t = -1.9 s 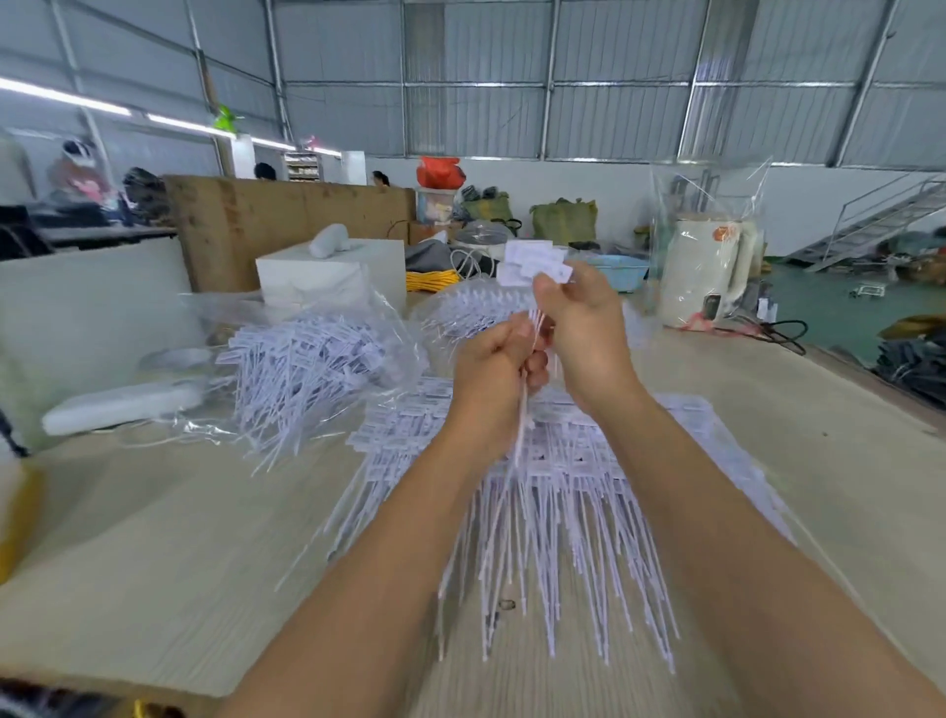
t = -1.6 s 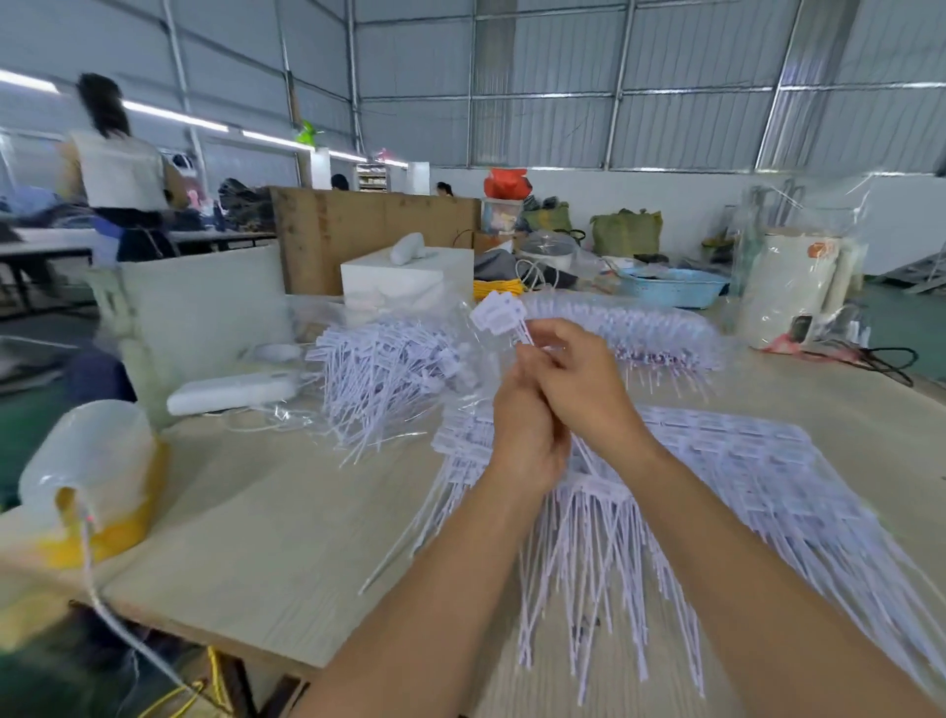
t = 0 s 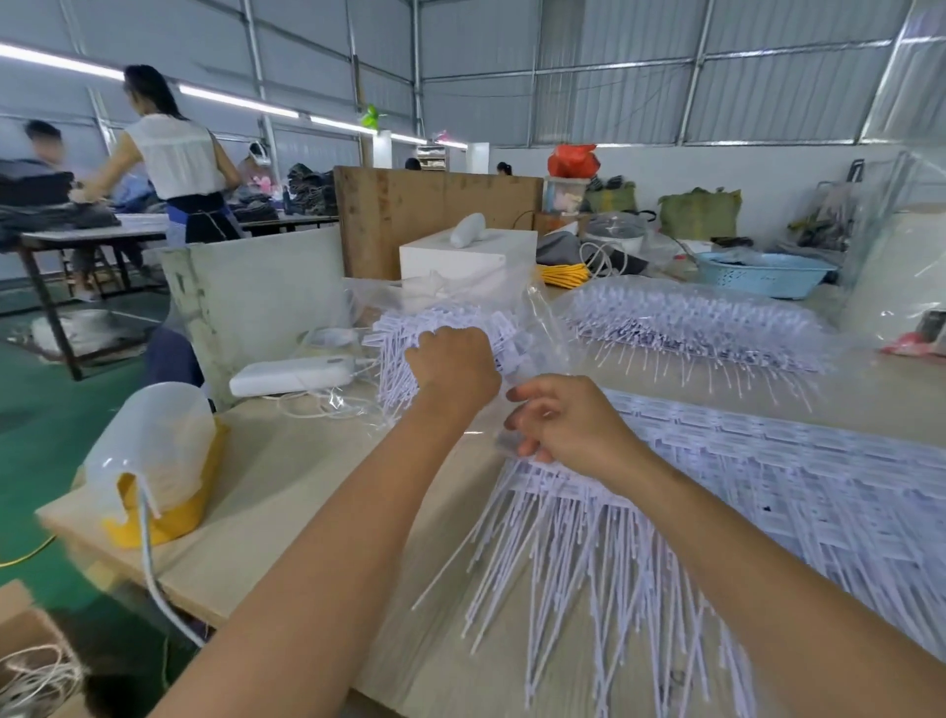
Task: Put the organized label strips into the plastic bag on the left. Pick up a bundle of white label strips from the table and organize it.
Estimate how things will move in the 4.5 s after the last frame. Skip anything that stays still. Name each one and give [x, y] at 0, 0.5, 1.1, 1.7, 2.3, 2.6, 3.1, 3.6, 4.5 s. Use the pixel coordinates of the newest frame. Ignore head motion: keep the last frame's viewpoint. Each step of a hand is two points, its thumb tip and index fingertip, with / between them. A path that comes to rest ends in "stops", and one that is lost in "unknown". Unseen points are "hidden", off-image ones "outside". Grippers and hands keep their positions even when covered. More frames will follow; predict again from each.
bundle of white label strips: hidden [695, 523] [777, 452] [794, 464] [817, 441] [786, 442] [808, 458] [795, 458] [786, 446]
left hand: [473, 362]/[466, 352] [691, 544]/[682, 513] [789, 464]/[765, 444] [785, 458]/[762, 465] [784, 429]/[778, 447] [753, 440]/[785, 465] [809, 470]/[805, 409] [796, 453]/[772, 464] [747, 445]/[788, 455]
right hand: [522, 421]/[506, 399] [780, 483]/[753, 480] [810, 446]/[783, 438] [800, 449]/[802, 456] [850, 417]/[855, 427] [894, 415]/[897, 403] [807, 440]/[810, 443] [818, 442]/[799, 452] [926, 411]/[929, 408]

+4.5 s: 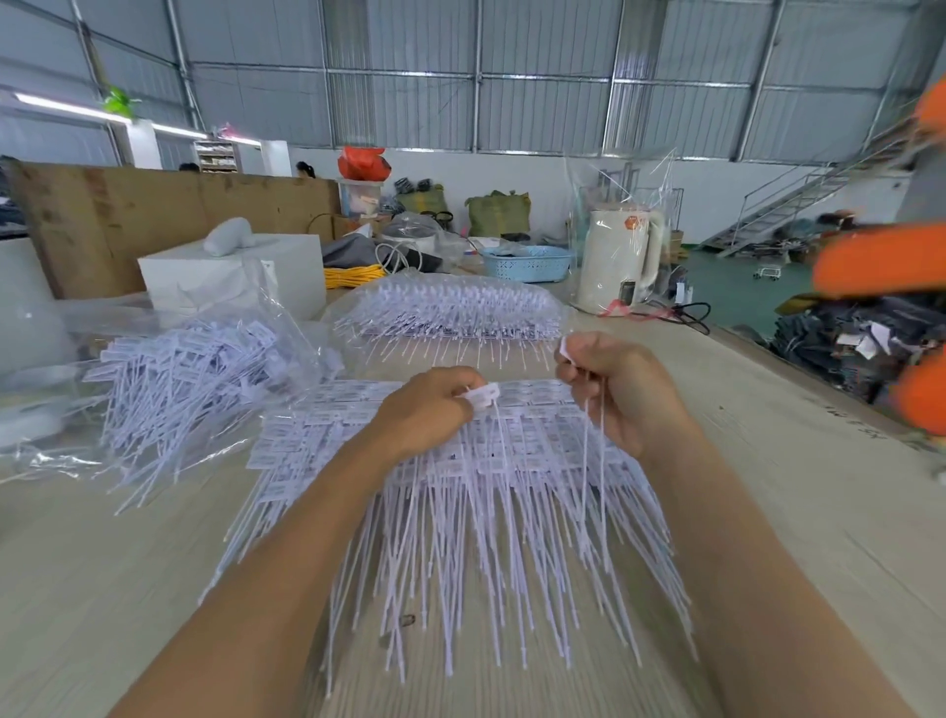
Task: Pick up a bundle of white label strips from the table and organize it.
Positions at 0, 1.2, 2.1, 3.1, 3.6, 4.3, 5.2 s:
bundle of white label strips: [488, 400] [495, 404] [503, 409] [493, 392] [491, 389] [545, 352] [492, 357]
left hand: [469, 406]/[491, 407] [492, 388]/[481, 402] [474, 403]/[500, 397] [497, 367]/[492, 387] [495, 360]/[492, 381] [461, 361]/[464, 369] [469, 320]/[473, 339]
right hand: [561, 355]/[559, 352] [500, 389]/[499, 392] [504, 386]/[504, 399] [501, 382]/[503, 378] [499, 376]/[501, 373] [536, 341]/[538, 344] [470, 335]/[478, 335]

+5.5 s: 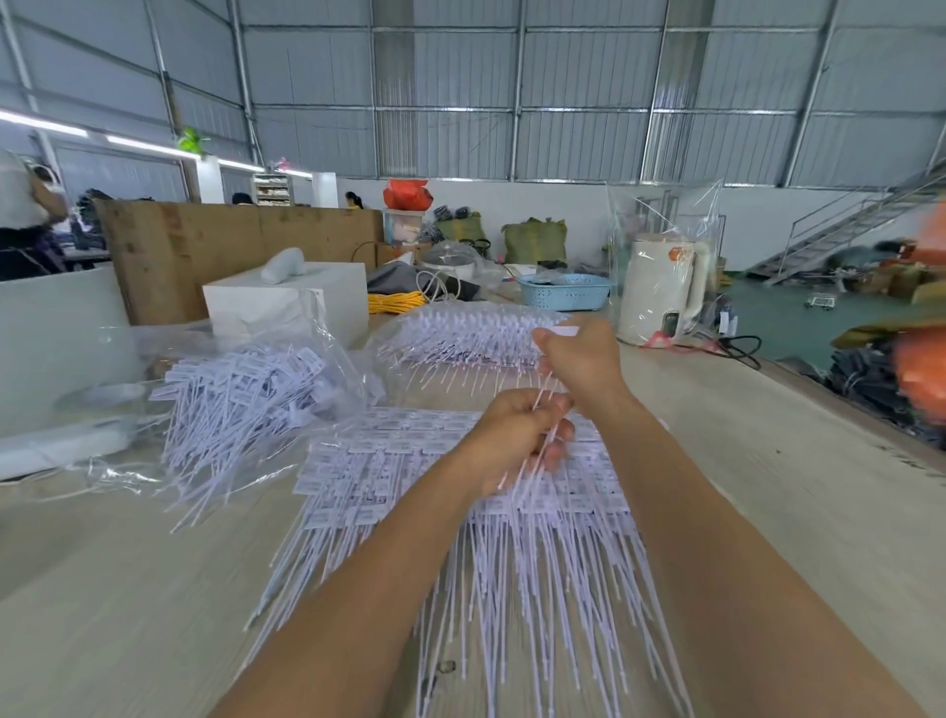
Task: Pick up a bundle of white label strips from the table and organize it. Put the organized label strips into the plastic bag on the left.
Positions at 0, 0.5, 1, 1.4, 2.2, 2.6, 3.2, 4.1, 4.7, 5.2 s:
bundle of white label strips: [548, 376] [522, 382] [325, 383] [222, 404] hidden hidden hidden hidden hidden hidden
bundle of white label strips: hidden hidden hidden hidden hidden hidden [591, 434] [605, 433] [632, 423] [616, 419]
left hand: [563, 398]/[571, 412] [517, 408]/[516, 413] [320, 415]/[334, 436] [187, 411]/[203, 423] [270, 406]/[255, 358] [277, 405]/[261, 395] [586, 447]/[569, 437] [570, 431]/[558, 428] [620, 406]/[601, 439] [606, 403]/[608, 423]
right hand: [536, 331]/[545, 336] [538, 349]/[524, 347] [318, 364]/[307, 324] [235, 413]/[241, 374] [325, 435]/[310, 436] [308, 421]/[293, 405] [624, 431]/[611, 434] [634, 439]/[637, 430] [624, 425]/[623, 430] [622, 419]/[615, 417]

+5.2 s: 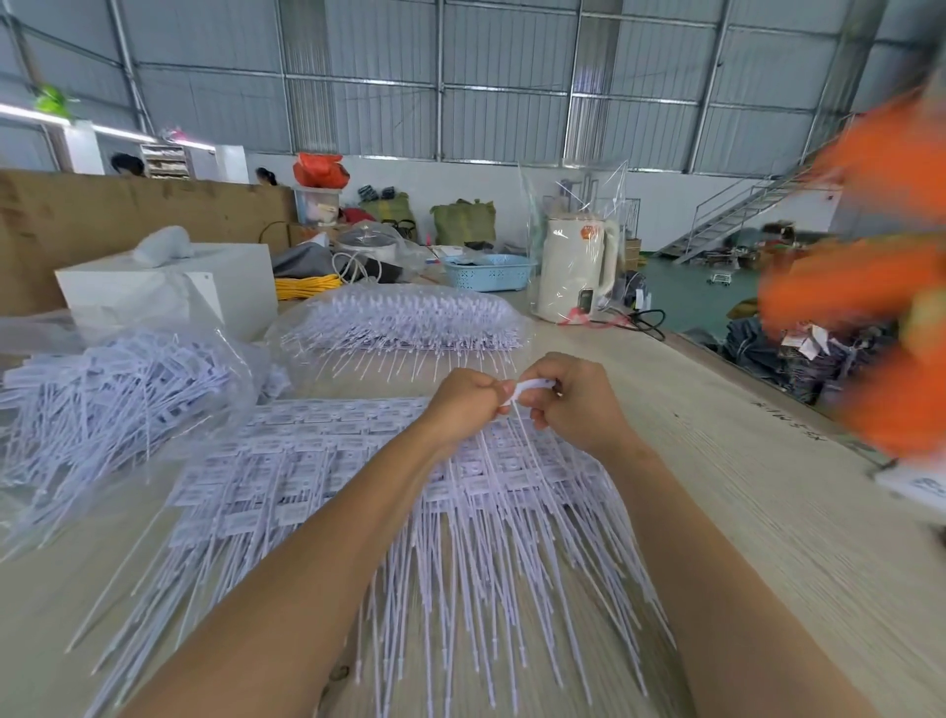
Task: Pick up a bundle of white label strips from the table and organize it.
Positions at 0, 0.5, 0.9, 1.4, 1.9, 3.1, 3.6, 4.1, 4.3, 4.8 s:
bundle of white label strips: [522, 395] [508, 395] [503, 400] [506, 398] [519, 406] [488, 407] [476, 395] [558, 404] [501, 419] [482, 411]
left hand: [512, 380]/[514, 400] [496, 398]/[500, 406] [493, 413]/[507, 396] [504, 407]/[497, 407] [503, 405]/[500, 412] [482, 405]/[465, 427] [468, 391]/[461, 407] [446, 412]/[464, 411] [444, 426]/[468, 413] [464, 420]/[456, 406]
right hand: [529, 395]/[521, 394] [542, 364]/[545, 362] [495, 381]/[502, 385] [502, 394]/[506, 404] [546, 378]/[541, 383] [480, 396]/[477, 397] [486, 393]/[480, 395] [536, 353]/[535, 355] [494, 387]/[489, 392] [469, 403]/[471, 401]

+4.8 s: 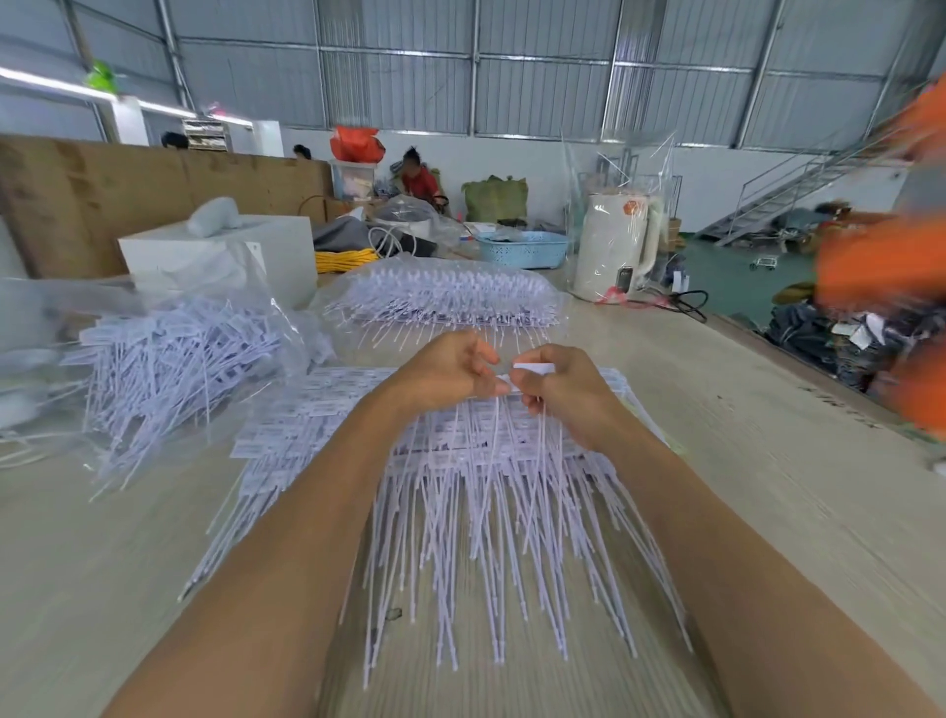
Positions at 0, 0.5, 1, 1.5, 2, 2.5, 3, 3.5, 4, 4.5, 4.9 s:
bundle of white label strips: [525, 382] [511, 373] [599, 384] [584, 380] [511, 400] [503, 391] [473, 375] [607, 332] [495, 404] [497, 394] [493, 392]
left hand: [507, 390]/[499, 376] [500, 365]/[493, 384] [491, 356]/[477, 371] [484, 403]/[509, 399] [492, 420]/[491, 380] [484, 382]/[475, 405] [467, 373]/[472, 392] [444, 407]/[479, 382] [456, 399]/[467, 406] [464, 380]/[460, 411] [468, 375]/[447, 401]
right hand: [512, 374]/[515, 372] [515, 364]/[515, 359] [589, 350]/[586, 354] [563, 341]/[557, 341] [494, 390]/[501, 389] [495, 395]/[500, 379] [489, 378]/[481, 364] [589, 309]/[597, 285] [477, 396]/[483, 391] [485, 390]/[480, 377] [481, 388]/[485, 387]

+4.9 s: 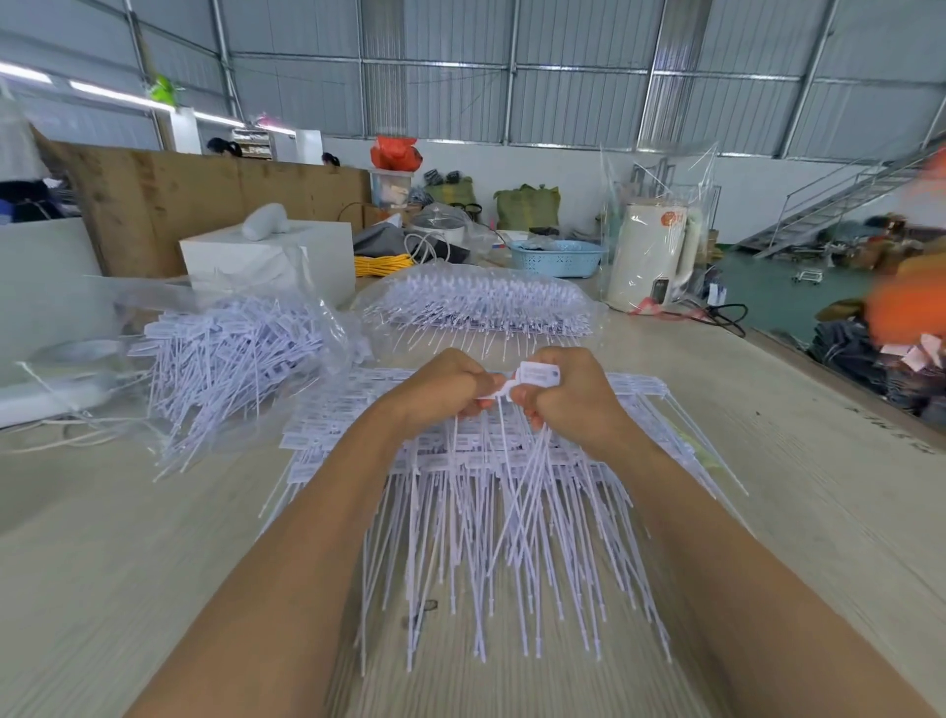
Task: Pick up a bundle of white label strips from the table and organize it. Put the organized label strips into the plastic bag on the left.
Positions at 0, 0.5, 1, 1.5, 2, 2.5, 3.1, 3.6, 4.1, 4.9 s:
bundle of white label strips: [529, 397] [647, 353] [580, 371] [557, 337] [367, 289] [224, 373] hidden hidden hidden hidden
bundle of white label strips: hidden hidden hidden hidden hidden hidden hidden hidden [458, 407] [535, 396]
left hand: [505, 380]/[484, 404] [490, 377]/[469, 409] [599, 416]/[583, 397] [555, 377]/[562, 364] [360, 320]/[371, 357] [195, 364]/[202, 373] [277, 354]/[268, 340] [466, 410]/[446, 418] [464, 407]/[441, 404] [520, 374]/[505, 401]
right hand: [517, 392]/[521, 392] [637, 312]/[644, 305] [572, 329]/[580, 334] [556, 273]/[565, 276] [350, 246]/[362, 218] [209, 380]/[213, 337] [283, 379]/[277, 351] [499, 402]/[488, 397] [533, 408]/[518, 406] [529, 388]/[525, 388]

